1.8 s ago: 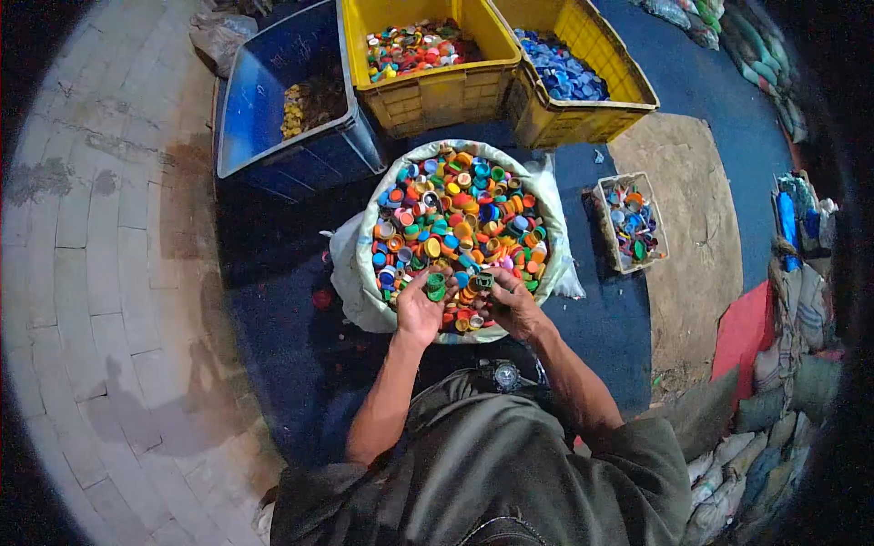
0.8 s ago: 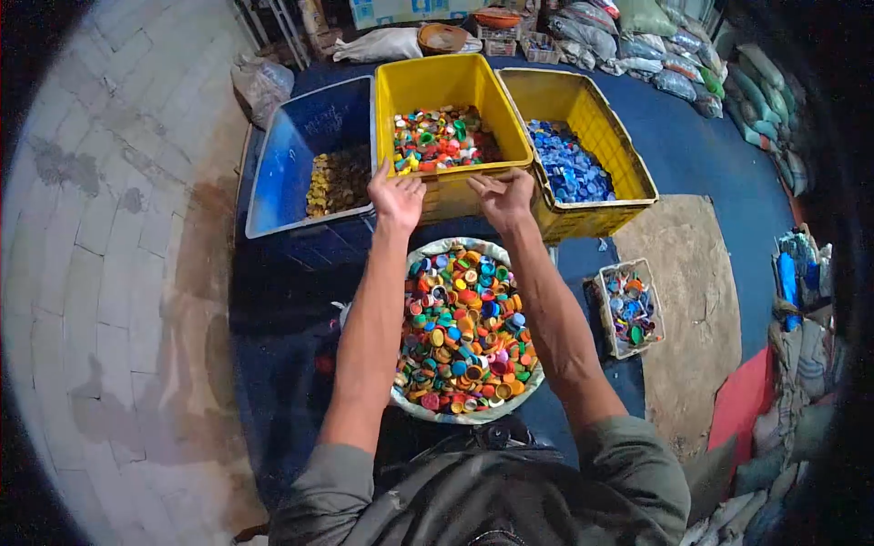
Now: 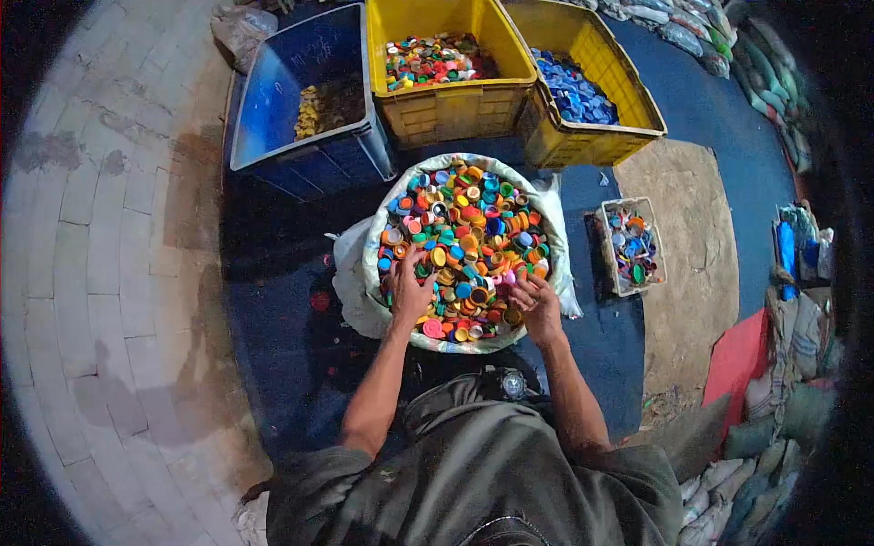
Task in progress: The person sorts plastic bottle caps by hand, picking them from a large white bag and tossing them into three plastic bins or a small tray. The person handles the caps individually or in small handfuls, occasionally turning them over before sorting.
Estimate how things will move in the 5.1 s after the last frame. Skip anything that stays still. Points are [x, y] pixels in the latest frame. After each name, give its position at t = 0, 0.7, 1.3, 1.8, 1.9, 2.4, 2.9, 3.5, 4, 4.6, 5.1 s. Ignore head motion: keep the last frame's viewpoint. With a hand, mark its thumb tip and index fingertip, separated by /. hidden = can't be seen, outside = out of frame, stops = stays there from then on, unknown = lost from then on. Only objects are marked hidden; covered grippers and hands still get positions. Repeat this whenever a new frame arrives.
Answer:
yellow bottle caps: [438, 255] [439, 257] [402, 300] hidden hidden hidden [445, 266] [410, 275] [381, 302] [384, 315] [420, 287]
left hand: [433, 278]/[416, 246] [443, 270]/[431, 233] [394, 284]/[398, 280] [437, 296]/[427, 300] [443, 294]/[429, 287] [452, 284]/[432, 261] [440, 248]/[455, 252] [392, 258]/[422, 253] [362, 291]/[389, 284] [370, 303]/[391, 294] [404, 267]/[428, 267]
right hand: [535, 290]/[529, 275] [526, 306]/[523, 294] [464, 288]/[466, 277] [456, 274]/[456, 263] [460, 273]/[465, 264] [525, 290]/[515, 285] [541, 282]/[531, 275] [534, 279]/[522, 271] [464, 298]/[466, 291] [432, 297]/[418, 275] [461, 271]/[460, 253]

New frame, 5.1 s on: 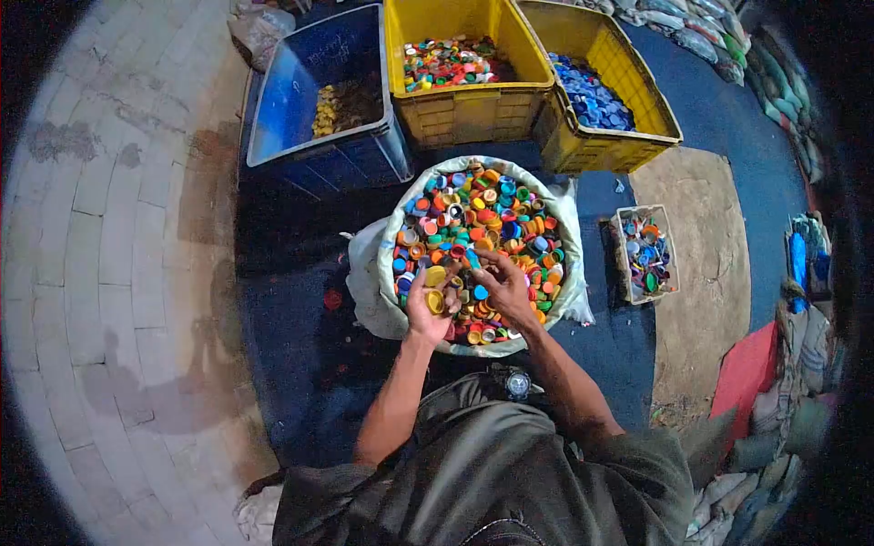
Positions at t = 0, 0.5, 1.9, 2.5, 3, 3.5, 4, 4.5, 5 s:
yellow bottle caps: [434, 288] [459, 272] [411, 246] [353, 157] hidden hidden hidden hidden hidden
golden yellow bottle caps: hidden hidden [479, 249] [397, 144] hidden hidden hidden hidden hidden
teal and green bottle caps: [481, 292] [481, 292] [481, 292] [481, 292] [481, 292] [481, 292] [481, 292] [467, 278] [460, 285]
left hand: [420, 268]/[444, 269] [441, 256]/[471, 260] [395, 236]/[417, 223] [328, 150]/[345, 139] [323, 157]/[333, 165] [479, 300]/[467, 269] [487, 303]/[478, 272] [467, 280]/[465, 271] [469, 281]/[474, 277]
right hand: [476, 273]/[476, 255] [482, 270]/[499, 243] [490, 239]/[468, 222] [414, 129]/[400, 129] [459, 113]/[457, 119] [564, 287]/[560, 264] [556, 302]/[553, 282] [520, 297]/[527, 276] [479, 294]/[494, 263]

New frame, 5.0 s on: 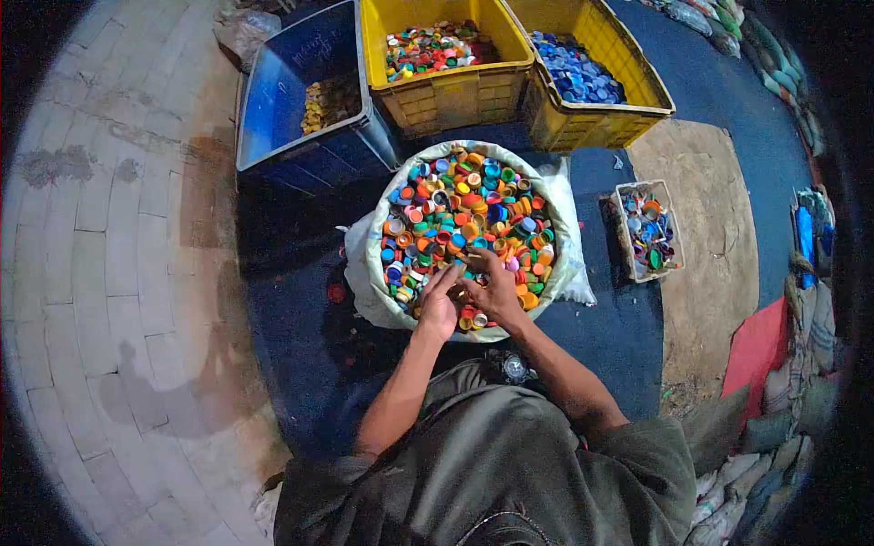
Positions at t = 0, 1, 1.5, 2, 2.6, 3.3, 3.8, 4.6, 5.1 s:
teal and green bottle caps: [450, 271] [434, 287] hidden hidden hidden [425, 292] hidden hidden [453, 285]
turquoise bottle caps: hidden hidden hidden hidden [526, 291] [485, 265] [450, 244] stops
left hand: [450, 267]/[456, 263] [426, 271]/[434, 273] [456, 279]/[455, 279] [462, 283]/[453, 275] [467, 273]/[457, 265] [409, 280]/[423, 276] [432, 251]/[438, 263] [439, 243]/[455, 241] [437, 251]/[455, 237]
right hand: [460, 280]/[474, 247] [478, 256]/[496, 225] [489, 254]/[504, 228] [505, 244]/[518, 228] [531, 270]/[525, 278] [456, 246]/[466, 234] [460, 251]/[462, 251] [463, 267]/[480, 242] [465, 262]/[474, 244]

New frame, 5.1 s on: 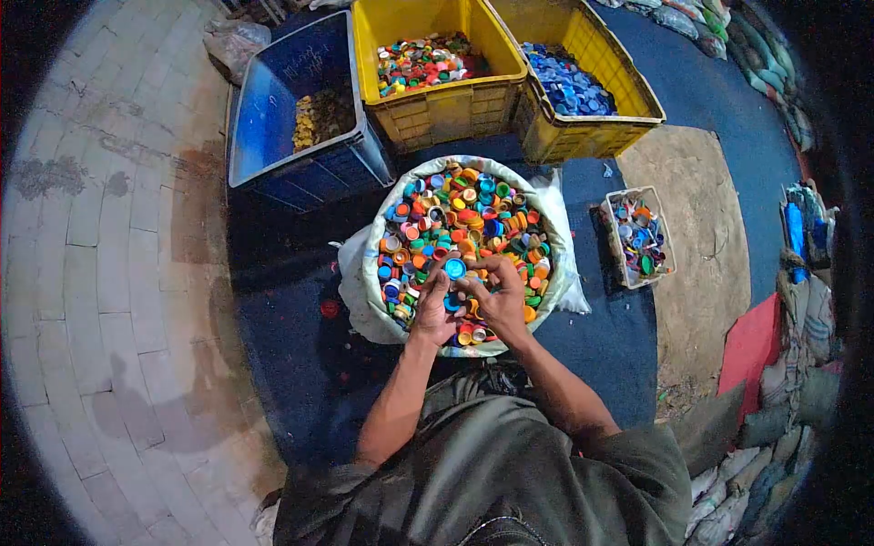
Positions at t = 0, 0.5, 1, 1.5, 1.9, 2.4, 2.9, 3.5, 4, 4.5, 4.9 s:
teal and green bottle caps: [452, 302] hidden hidden hidden hidden hidden hidden hidden hidden [437, 284] [433, 262]
turquoise bottle caps: [455, 269] [452, 270] [449, 267] [443, 260] [441, 273] [447, 273] [438, 270] [441, 266] [457, 265] [469, 249] [494, 262]
left hand: [439, 271]/[456, 255] [441, 268]/[456, 257] [439, 263]/[454, 253] [422, 247]/[453, 251] [415, 246]/[448, 260] [430, 258]/[449, 263] [413, 256]/[440, 260] [438, 267]/[448, 258] [430, 254]/[433, 251] [416, 248]/[447, 253] [408, 248]/[432, 243]
right hand: [467, 280]/[476, 263] [463, 286]/[465, 263] [451, 293]/[454, 264] [454, 285]/[468, 272] [453, 291]/[446, 261] [454, 290]/[448, 258] [450, 288]/[455, 268] [451, 287]/[449, 257] [457, 273]/[476, 251] [465, 259]/[465, 243] [504, 249]/[480, 237]

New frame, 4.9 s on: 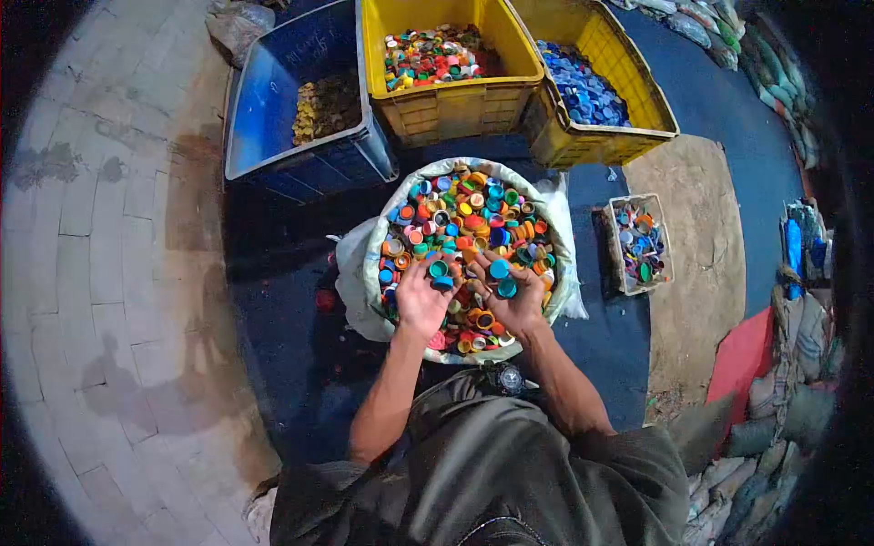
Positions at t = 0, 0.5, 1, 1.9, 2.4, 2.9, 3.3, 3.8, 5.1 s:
teal and green bottle caps: [440, 276] [433, 109] hidden hidden hidden hidden hidden hidden hidden
turquoise bottle caps: [503, 278] [488, 121] hidden hidden hidden hidden hidden hidden hidden
red and orange bottle caps: hidden hidden hidden hidden hidden [388, 311] hidden hidden [417, 316]
red bottle caps: hidden hidden hidden hidden hidden hidden hidden [499, 290] [464, 245]
left hand: [414, 260]/[440, 256] [378, 99]/[428, 96] [375, 188]/[383, 187] [418, 263]/[405, 249] [412, 265]/[403, 255] [379, 303]/[384, 301] [397, 293]/[395, 296] [423, 269]/[412, 253] [411, 299]/[420, 295]
right hand: [514, 267]/[489, 251] [521, 100]/[489, 100] [526, 214]/[527, 200] [530, 291]/[528, 283] [500, 288]/[501, 279] [452, 267]/[468, 247] [451, 263]/[466, 244] [502, 281]/[496, 273] [465, 243]/[472, 237]

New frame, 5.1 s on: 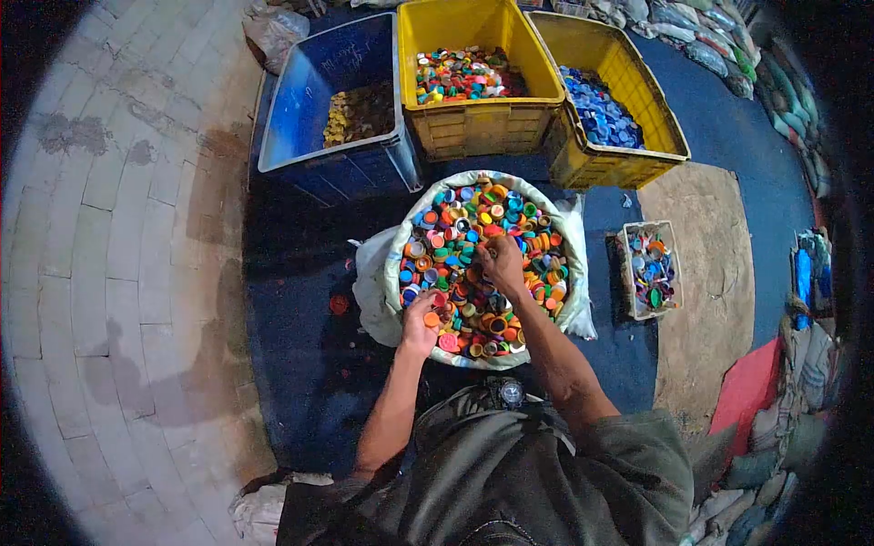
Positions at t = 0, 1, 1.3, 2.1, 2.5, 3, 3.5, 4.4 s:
red and orange bottle caps: [434, 313] [470, 153] hidden hidden hidden hidden hidden hidden
red bottle caps: [483, 250] [506, 182] hidden hidden hidden hidden hidden hidden
dark red and white bottle caps: hidden hidden hidden hidden hidden [450, 244] [414, 308] hidden
left hand: [430, 295]/[439, 292] [443, 134]/[470, 140] [396, 67]/[442, 87] [476, 251]/[467, 231] [485, 252]/[478, 231] [465, 249]/[460, 240] [403, 295]/[409, 299] [496, 292]/[490, 279]
right hand: [485, 248]/[491, 243] [507, 161]/[501, 170] [530, 75]/[524, 81] [550, 283]/[546, 275] [556, 299]/[555, 291] [532, 299]/[537, 292] [471, 298]/[473, 282] [562, 318]/[552, 303]

